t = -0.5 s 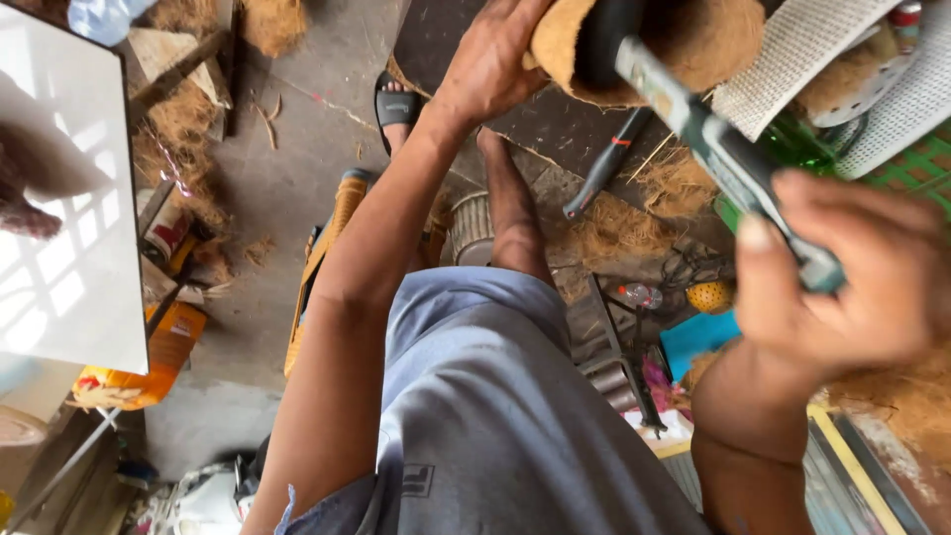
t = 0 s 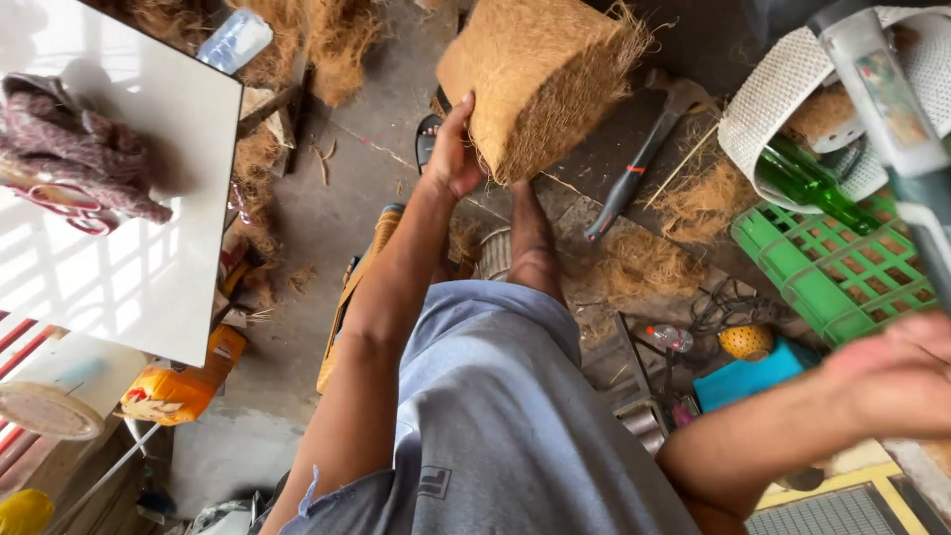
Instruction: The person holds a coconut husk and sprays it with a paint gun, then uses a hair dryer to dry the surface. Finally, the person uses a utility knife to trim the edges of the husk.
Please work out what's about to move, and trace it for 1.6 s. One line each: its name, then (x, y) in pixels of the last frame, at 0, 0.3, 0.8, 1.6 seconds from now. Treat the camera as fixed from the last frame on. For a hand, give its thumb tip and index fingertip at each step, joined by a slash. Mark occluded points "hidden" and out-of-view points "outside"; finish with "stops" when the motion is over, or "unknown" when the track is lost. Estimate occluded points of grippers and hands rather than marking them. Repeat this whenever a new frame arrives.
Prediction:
brown coconut fiber pot: (538, 82) (540, 83) (546, 80) (511, 62)
rubber mallet with green and white handle: (889, 111) (752, 138) (710, 129) (668, 134)
left hand: (471, 97)/(504, 99) (473, 105)/(519, 107) (477, 107)/(519, 107) (498, 101)/(509, 101)
right hand: outside/(928, 361) (803, 199)/(822, 208) (735, 185)/(752, 185) (668, 204)/(685, 204)

